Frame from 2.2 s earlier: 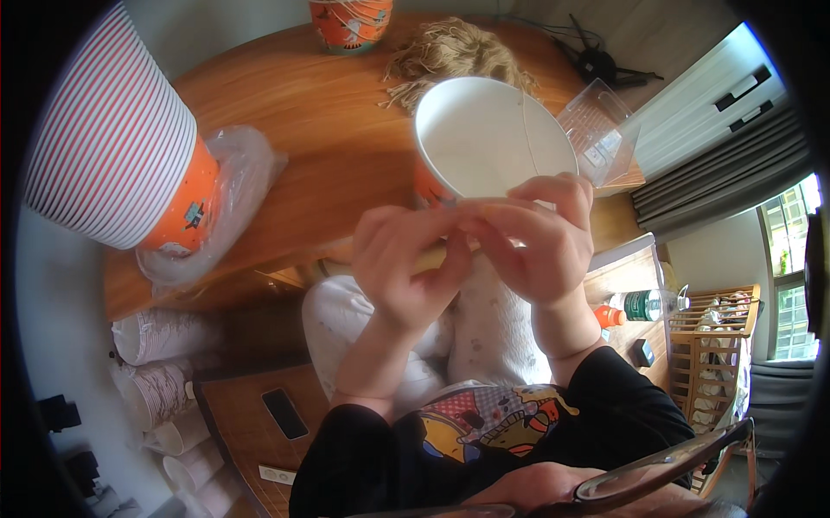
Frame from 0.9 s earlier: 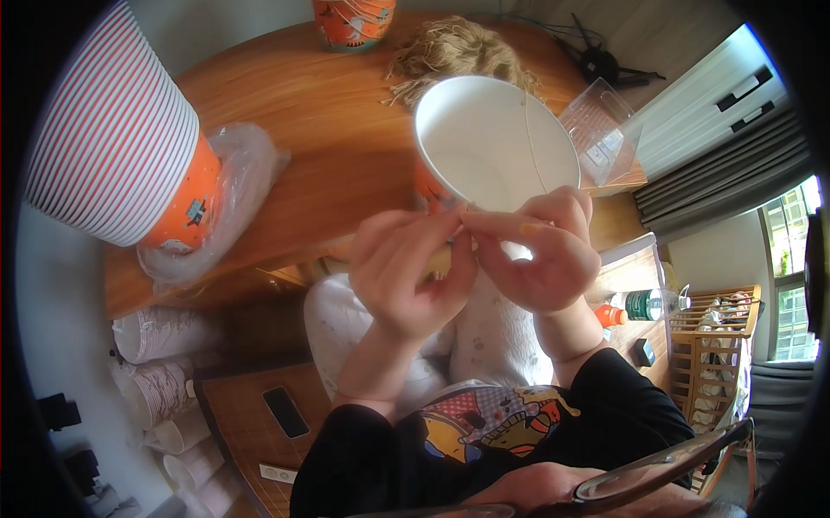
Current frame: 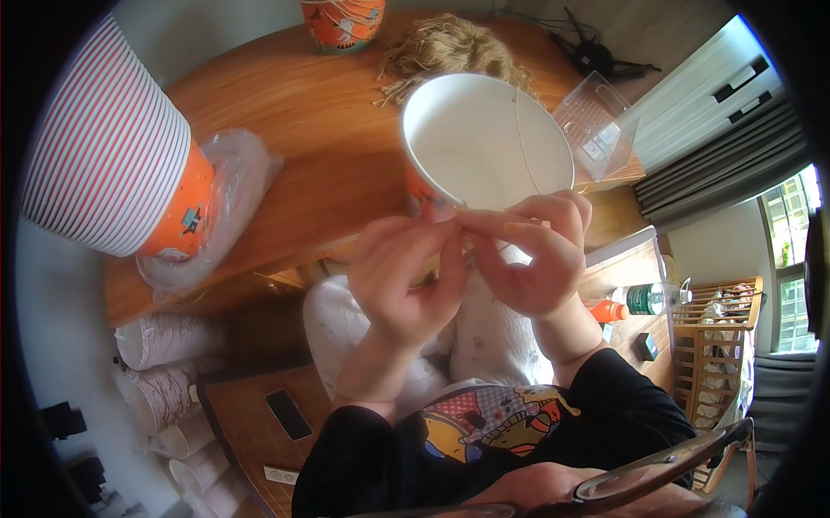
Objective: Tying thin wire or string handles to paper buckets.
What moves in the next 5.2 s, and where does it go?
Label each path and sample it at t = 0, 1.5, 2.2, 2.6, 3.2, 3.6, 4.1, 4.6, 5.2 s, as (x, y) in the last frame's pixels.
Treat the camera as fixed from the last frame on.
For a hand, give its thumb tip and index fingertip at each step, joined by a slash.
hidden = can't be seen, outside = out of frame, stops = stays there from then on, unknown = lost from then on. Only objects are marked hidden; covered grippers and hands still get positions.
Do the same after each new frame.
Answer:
left hand: (449, 238)/(447, 228) (464, 240)/(463, 233) (463, 230)/(466, 221) (466, 228)/(469, 222) (464, 227)/(469, 222) (463, 226)/(467, 222) (461, 226)/(466, 221) (466, 232)/(461, 220) (459, 227)/(461, 222)
right hand: (478, 232)/(498, 223) (492, 230)/(489, 216) (495, 237)/(502, 217) (491, 234)/(502, 212) (497, 229)/(521, 210) (497, 227)/(501, 219) (494, 225)/(530, 232) (491, 223)/(530, 230) (488, 230)/(522, 245)

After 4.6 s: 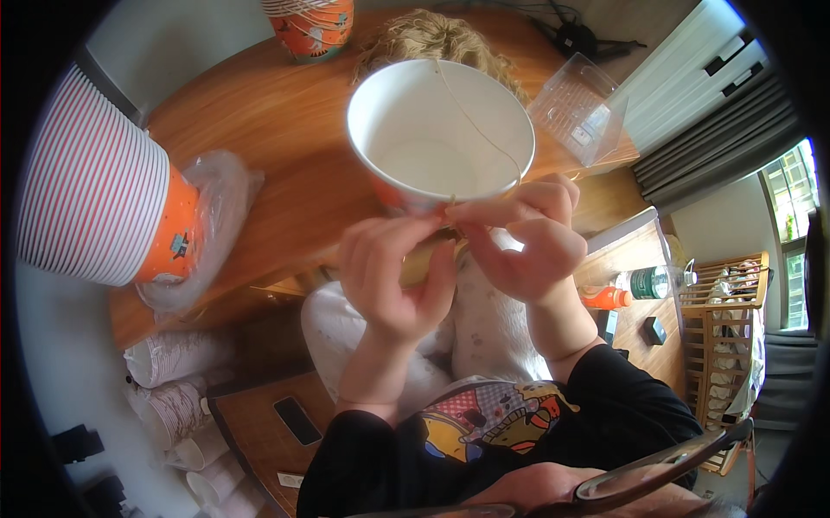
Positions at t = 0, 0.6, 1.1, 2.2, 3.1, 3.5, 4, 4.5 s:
left hand: (441, 235)/(432, 225) (434, 230)/(433, 226) (440, 235)/(434, 226) (440, 225)/(434, 220) (445, 228)/(440, 223) (436, 220)/(434, 218) (442, 221)/(444, 212) (446, 224)/(447, 215)
right hand: (467, 223)/(504, 228) (465, 230)/(499, 245) (469, 221)/(509, 239) (472, 224)/(512, 209) (478, 220)/(525, 200) (472, 225)/(511, 201) (470, 227)/(500, 207) (469, 229)/(499, 209)

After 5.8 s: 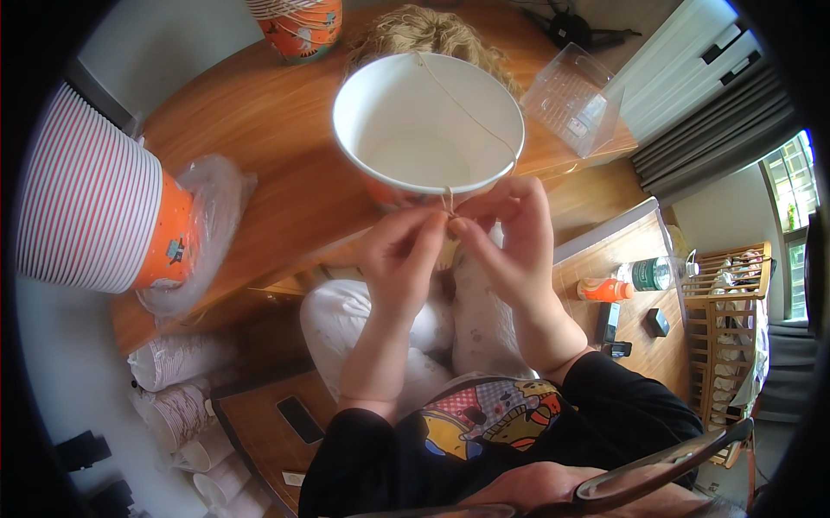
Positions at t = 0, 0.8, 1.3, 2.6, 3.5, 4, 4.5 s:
orange paper bucket with white interior: (428, 132) (426, 128) (442, 129) (451, 128) stops
twine handle string: (507, 145) (509, 143) (522, 145) (528, 148) stops
left hand: (437, 220)/(440, 207) (444, 207)/(444, 199) (458, 203)/(458, 196) (452, 207)/(454, 203) (456, 214)/(454, 210) (465, 219)/(461, 208) (463, 222)/(457, 219)
right hand: (458, 224)/(486, 198) (467, 223)/(484, 199) (466, 224)/(493, 198) (487, 222)/(513, 192) (486, 226)/(521, 195) (486, 228)/(520, 200) (474, 217)/(501, 219)

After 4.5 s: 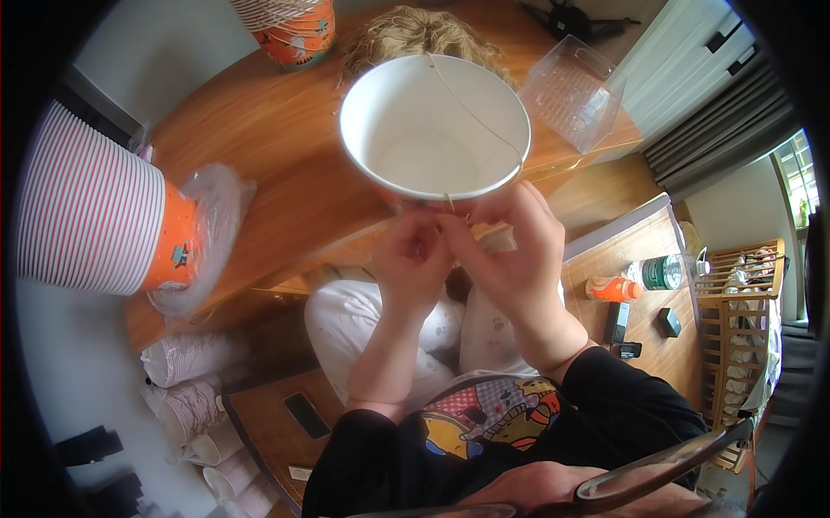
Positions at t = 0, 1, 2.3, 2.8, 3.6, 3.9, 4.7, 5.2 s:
left hand: (451, 222)/(446, 220) (446, 213)/(454, 218) (450, 207)/(452, 215) (458, 220)/(453, 213) (444, 208)/(449, 207) (443, 207)/(449, 206) (445, 206)/(451, 206) (446, 202)/(457, 205)
right hand: (457, 218)/(483, 219) (472, 233)/(512, 227) (487, 240)/(513, 237) (480, 228)/(529, 209) (483, 221)/(538, 218) (485, 222)/(541, 217) (482, 218)/(532, 200) (484, 215)/(541, 213)

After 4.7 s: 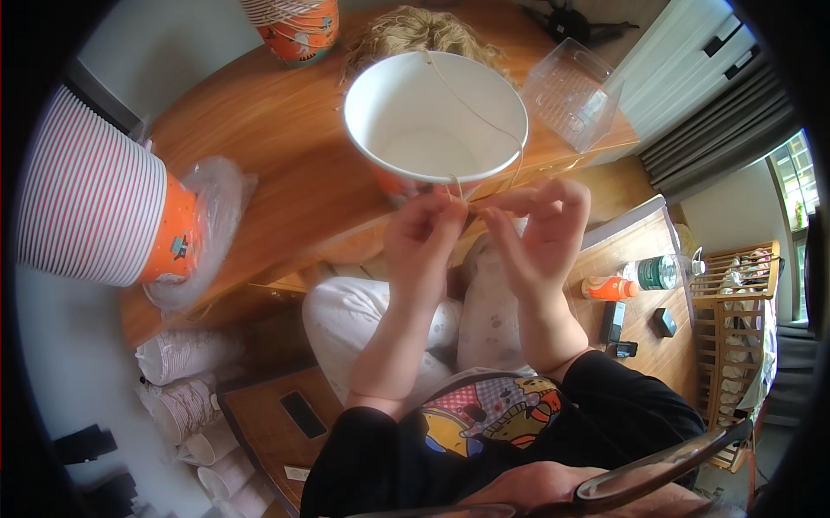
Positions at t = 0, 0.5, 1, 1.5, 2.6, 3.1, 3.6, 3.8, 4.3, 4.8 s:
orange paper bucket with white interior: (434, 127) (435, 123) (434, 126) (440, 122) (440, 122) (439, 126) (444, 124) (463, 118) (443, 122) (439, 148)
twine handle string: (520, 144) (520, 138) (512, 144) (490, 151) (467, 155) (468, 156) (465, 170) (498, 173) (508, 164) (510, 152)
left hand: (448, 200)/(453, 200) (448, 196)/(459, 199) (441, 204)/(459, 205) (436, 225)/(440, 211) (412, 194)/(427, 197) (414, 200)/(433, 200) (414, 194)/(438, 198) (381, 202)/(403, 203) (416, 198)/(416, 187) (398, 233)/(414, 224)
right hand: (484, 211)/(533, 193) (485, 209)/(541, 207) (480, 220)/(518, 207) (468, 227)/(486, 197) (491, 257)/(505, 246) (484, 260)/(499, 249) (501, 262)/(515, 255) (514, 235)/(533, 220) (513, 192)/(527, 187) (509, 175)/(512, 159)

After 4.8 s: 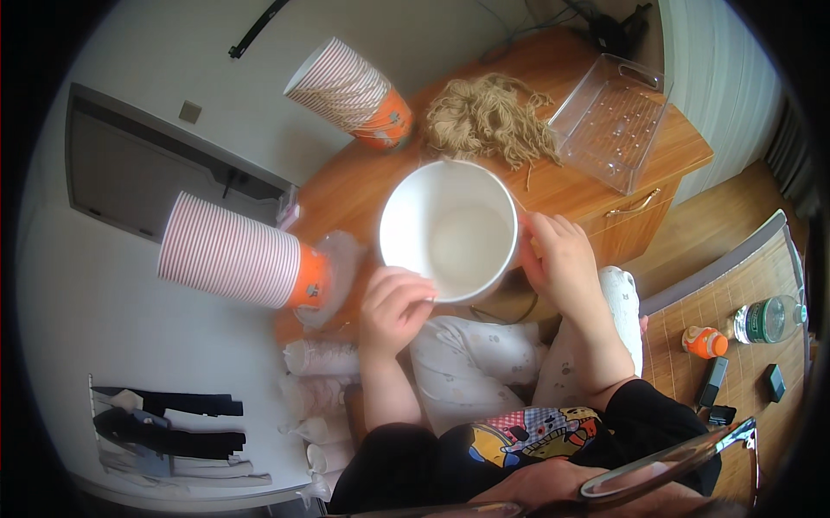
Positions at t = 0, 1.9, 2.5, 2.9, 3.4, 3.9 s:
orange paper bucket with white interior: (450, 233) (314, 58) (314, 61) (314, 62) (310, 63) (323, 62)
left hand: (427, 295)/(427, 292) (284, 82)/(278, 76) (294, 80)/(290, 79) (291, 94)/(290, 82) (321, 47)/(284, 72) (333, 47)/(321, 66)
right hand: (525, 241)/(525, 227) (517, 221)/(517, 219) stops

